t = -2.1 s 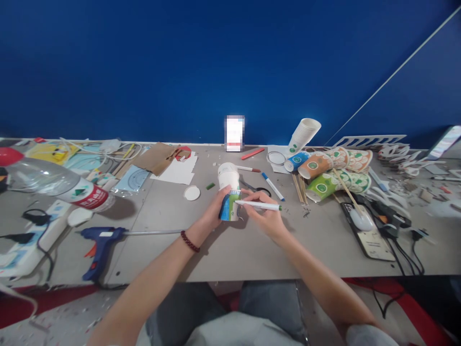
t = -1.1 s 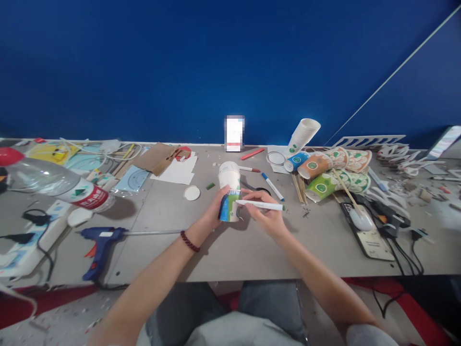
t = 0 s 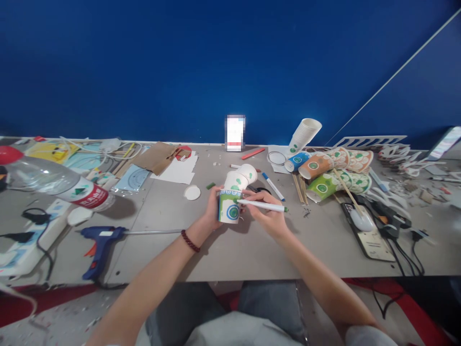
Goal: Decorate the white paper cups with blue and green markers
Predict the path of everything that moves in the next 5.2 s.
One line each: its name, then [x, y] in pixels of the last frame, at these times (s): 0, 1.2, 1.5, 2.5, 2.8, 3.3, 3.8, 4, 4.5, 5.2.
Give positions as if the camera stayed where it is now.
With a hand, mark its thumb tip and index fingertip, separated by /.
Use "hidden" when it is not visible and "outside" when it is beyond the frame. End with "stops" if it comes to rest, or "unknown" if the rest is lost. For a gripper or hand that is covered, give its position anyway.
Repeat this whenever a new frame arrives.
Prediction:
white marker with green end: [264, 205] [262, 206] [262, 205] [262, 204] [262, 204] [262, 206] [260, 206] [260, 206] [258, 208] [256, 211]
right hand: [246, 204]/[247, 203] [244, 207]/[246, 207] [244, 206]/[247, 206] [244, 205]/[248, 206] [244, 205]/[248, 206] [244, 206]/[246, 207] [242, 208]/[245, 208] [242, 209]/[244, 209] [240, 211]/[243, 211] [239, 213]/[240, 213]

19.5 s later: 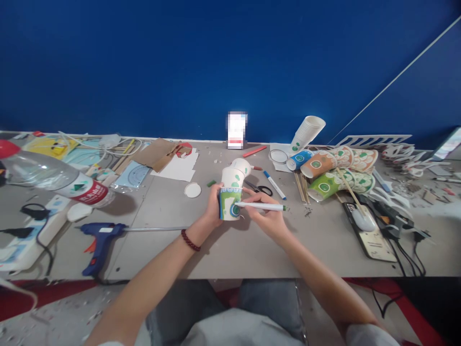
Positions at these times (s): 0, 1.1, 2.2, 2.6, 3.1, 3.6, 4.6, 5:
left hand: [224, 183]/[237, 188] [224, 184]/[237, 189] [224, 182]/[236, 188] [225, 183]/[236, 188] [225, 182]/[238, 187] [225, 182]/[236, 187] [233, 180]/[231, 181] [232, 181]/[229, 182]

